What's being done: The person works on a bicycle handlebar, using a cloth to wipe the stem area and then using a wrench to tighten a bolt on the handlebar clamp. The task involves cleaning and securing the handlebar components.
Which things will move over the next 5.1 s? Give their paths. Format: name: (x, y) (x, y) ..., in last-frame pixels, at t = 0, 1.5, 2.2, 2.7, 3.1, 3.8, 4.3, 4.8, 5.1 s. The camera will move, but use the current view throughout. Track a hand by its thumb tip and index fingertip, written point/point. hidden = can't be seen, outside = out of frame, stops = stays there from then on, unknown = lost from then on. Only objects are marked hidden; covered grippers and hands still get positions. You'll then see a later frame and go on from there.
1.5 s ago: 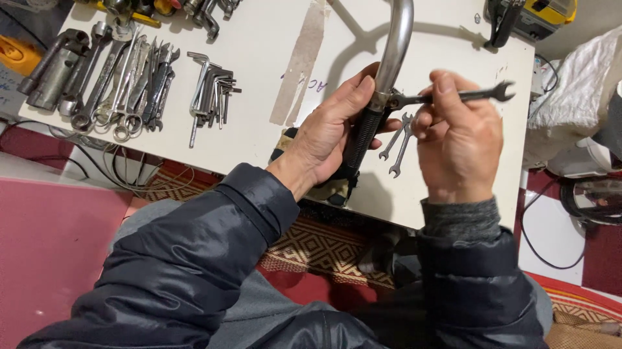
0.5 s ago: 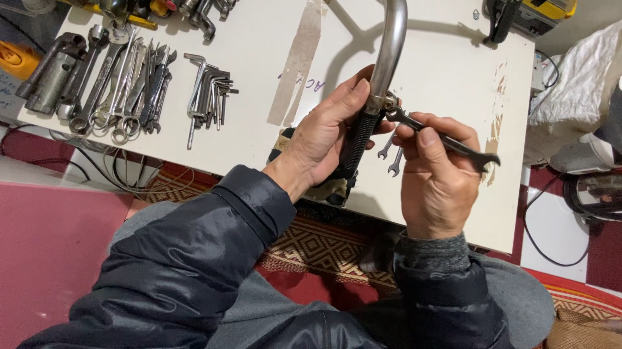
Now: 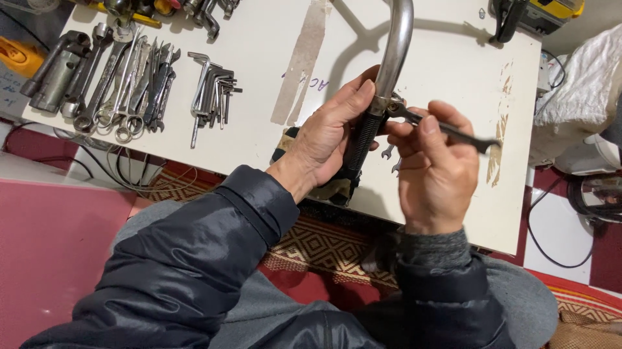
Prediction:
dark double open-end wrench: (445, 129) (441, 139) (459, 108) (463, 74) (447, 127) (457, 87) (482, 112) (446, 137) (461, 83)
left hand: (366, 87)/(384, 70) (367, 88)/(386, 72) (369, 88)/(387, 70) (370, 89)/(390, 69) (367, 88)/(387, 69) (372, 97)/(389, 79) (368, 94)/(388, 73) (372, 93)/(389, 73) (374, 97)/(392, 77)
right hand: (432, 123)/(435, 103) (444, 131)/(438, 116) (448, 101)/(439, 103) (444, 73)/(436, 79) (448, 117)/(435, 111) (444, 83)/(435, 97) (478, 100)/(467, 103) (450, 129)/(435, 119) (441, 84)/(431, 104)

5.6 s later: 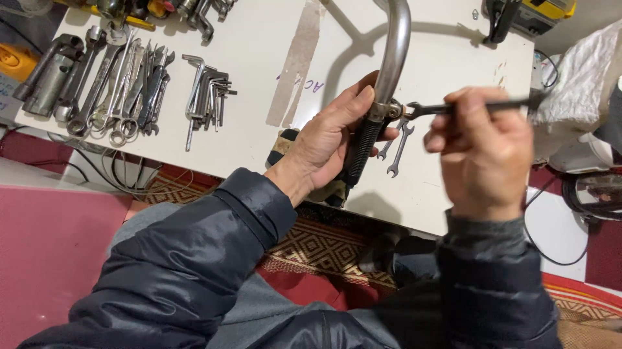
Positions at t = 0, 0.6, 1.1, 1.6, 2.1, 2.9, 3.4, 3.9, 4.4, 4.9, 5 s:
dark double open-end wrench: (474, 107) (452, 126) (464, 94) (453, 148) (420, 158) (460, 95) (455, 139) (442, 142) (456, 79) (458, 145) (454, 153)
right hand: (470, 99)/(458, 99) (451, 112)/(433, 117) (454, 85)/(438, 92) (458, 134)/(445, 130) (422, 159)/(415, 135) (483, 73)/(457, 94) (467, 130)/(452, 130) (449, 147)/(442, 128) (463, 66)/(455, 70) (479, 171)/(458, 129) (484, 184)/(453, 138)

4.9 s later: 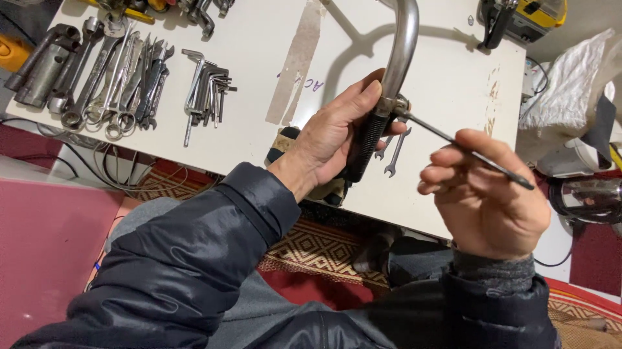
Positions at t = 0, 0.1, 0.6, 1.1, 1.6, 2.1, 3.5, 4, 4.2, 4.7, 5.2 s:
dark double open-end wrench: (462, 147) (457, 155) (420, 158) (413, 155) (431, 146) (465, 134) (441, 150) (399, 155) (415, 156) (431, 147) (439, 148)
right hand: (481, 174)/(463, 131) (485, 187)/(457, 140) (421, 176)/(442, 126) (415, 166)/(414, 136) (432, 155)/(427, 128) (472, 143)/(458, 130) (441, 158)/(435, 141) (399, 161)/(396, 148) (418, 163)/(414, 150) (433, 156)/(425, 149) (446, 157)/(437, 159)

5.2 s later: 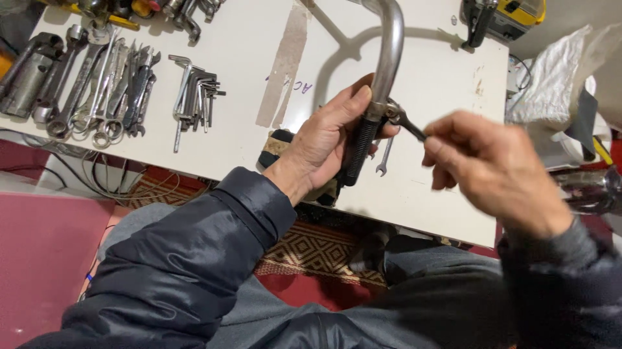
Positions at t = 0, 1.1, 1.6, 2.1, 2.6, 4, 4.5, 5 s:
dark double open-end wrench: (427, 141) (387, 153) (411, 145) (437, 108) (440, 99) (404, 151) stops
left hand: (363, 91)/(385, 73) (360, 90)/(386, 81) (362, 90)/(389, 88) (361, 87)/(388, 86) (365, 87)/(391, 105) (364, 95)/(390, 95) (369, 93)/(400, 101) (365, 92)/(392, 94)
right hand: (434, 149)/(426, 151) (388, 156)/(384, 146) (409, 150)/(404, 137) (455, 116)/(434, 107) (458, 98)/(445, 98) (406, 147)/(398, 138) (400, 154)/(395, 148) (404, 153)/(400, 145)

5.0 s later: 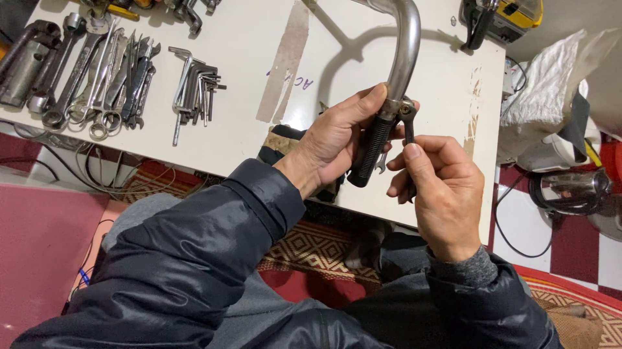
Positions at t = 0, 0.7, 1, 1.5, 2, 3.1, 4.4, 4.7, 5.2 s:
dark double open-end wrench: (410, 153) (415, 152) (432, 143) (445, 126) (413, 154) (443, 118) (408, 152) (427, 140) (444, 107)
left hand: (377, 91)/(402, 94) (379, 90)/(407, 103) (376, 95)/(402, 105) (374, 89)/(394, 106) (375, 86)/(401, 99) (374, 89)/(393, 107) (375, 87)/(406, 101) (374, 86)/(404, 102) (373, 86)/(389, 104)
right hand: (412, 153)/(408, 145) (418, 152)/(411, 146) (435, 147)/(428, 146) (454, 135)/(448, 138) (414, 154)/(408, 149) (454, 123)/(445, 122) (409, 148)/(405, 144) (425, 142)/(422, 131) (460, 107)/(453, 107)

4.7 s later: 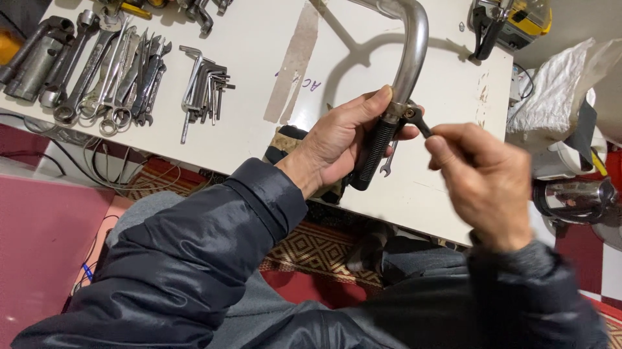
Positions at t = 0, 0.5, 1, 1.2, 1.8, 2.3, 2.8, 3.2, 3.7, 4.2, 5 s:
dark double open-end wrench: (433, 144) (451, 111) (428, 152) (413, 157) (415, 156) (439, 143) (449, 134) (414, 146) (387, 155) (430, 139) (460, 121)
left hand: (382, 89)/(411, 106) (381, 89)/(396, 107) (379, 89)/(405, 102) (382, 91)/(410, 101) (379, 89)/(408, 106) (382, 93)/(405, 101) (385, 93)/(401, 87) (382, 90)/(402, 88) (381, 88)/(400, 97) (380, 92)/(398, 93) (383, 94)/(398, 87)
right hand: (431, 146)/(429, 135) (468, 111)/(461, 111) (429, 152)/(422, 147) (413, 154)/(408, 151) (416, 150)/(410, 148) (438, 144)/(429, 144) (450, 135)/(444, 137) (421, 139)/(412, 138) (402, 144)/(387, 143) (426, 136)/(421, 132) (458, 124)/(459, 121)

